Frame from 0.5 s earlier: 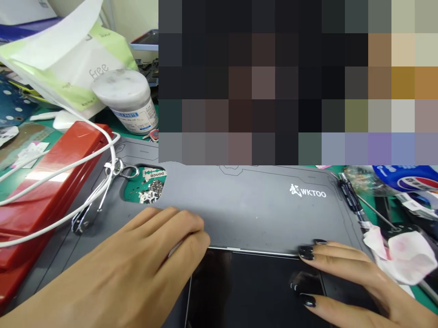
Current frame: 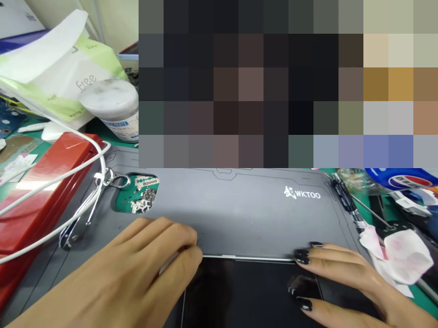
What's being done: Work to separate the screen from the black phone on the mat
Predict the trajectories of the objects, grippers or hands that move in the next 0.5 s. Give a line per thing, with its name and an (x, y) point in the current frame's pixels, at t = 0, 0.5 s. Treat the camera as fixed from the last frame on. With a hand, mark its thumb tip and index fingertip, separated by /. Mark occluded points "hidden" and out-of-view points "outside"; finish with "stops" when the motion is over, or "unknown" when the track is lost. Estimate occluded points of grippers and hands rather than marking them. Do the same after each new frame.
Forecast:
left hand: (192, 280)/(209, 254) (155, 309)/(188, 282)

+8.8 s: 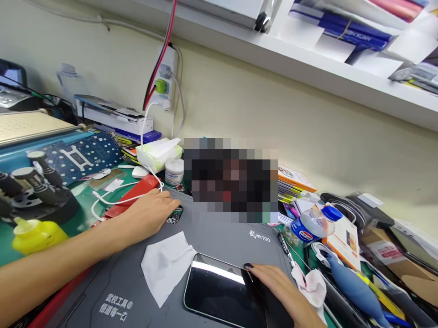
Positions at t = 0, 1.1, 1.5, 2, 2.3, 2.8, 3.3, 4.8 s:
black smartphone: (224, 292) (223, 292) (220, 289) (221, 286) (223, 294) (223, 295) (225, 295) (214, 292)
small razor blade: hidden hidden hidden hidden hidden hidden (233, 307) (253, 269)
left hand: (172, 219)/(175, 205) (164, 217)/(166, 205) (165, 217)/(167, 205) (167, 216)/(169, 203) (172, 212)/(175, 200) (210, 291)/(203, 276) (198, 311)/(211, 307) (171, 293)/(192, 259)
right hand: (256, 323)/(244, 270) outside/(236, 270) outside/(237, 271) (255, 324)/(237, 271) (252, 326)/(236, 273) outside/(241, 284) unknown

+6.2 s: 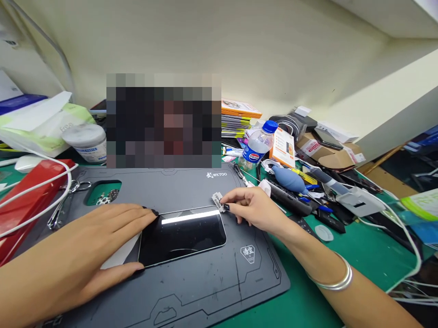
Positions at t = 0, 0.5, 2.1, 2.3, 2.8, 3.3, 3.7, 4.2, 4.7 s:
right hand: (214, 204)/(218, 205) (224, 210)/(217, 203) (244, 194)/(228, 191) (245, 196)/(227, 192) (247, 195)/(229, 191) (246, 189)/(228, 194) (245, 185)/(230, 194) (247, 198)/(227, 211) (237, 207)/(225, 204)

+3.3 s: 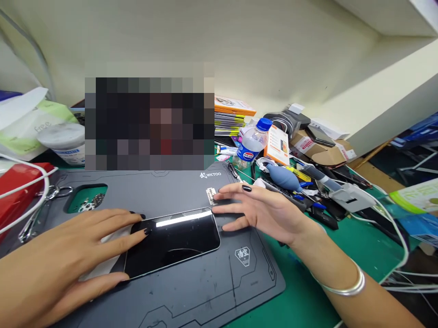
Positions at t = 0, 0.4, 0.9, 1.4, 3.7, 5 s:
black smartphone: (173, 242) (173, 239) (168, 240) (171, 239) (175, 236) (175, 229)
left hand: (112, 259)/(138, 235) (112, 262)/(140, 239) (112, 260)/(139, 238) (115, 258)/(142, 238) (127, 261)/(148, 236) (142, 255)/(164, 231)
right hand: (238, 186)/(220, 192) (238, 182)/(223, 192) (240, 197)/(219, 210) (229, 206)/(217, 203) (211, 225)/(202, 222) (212, 236)/(198, 199)

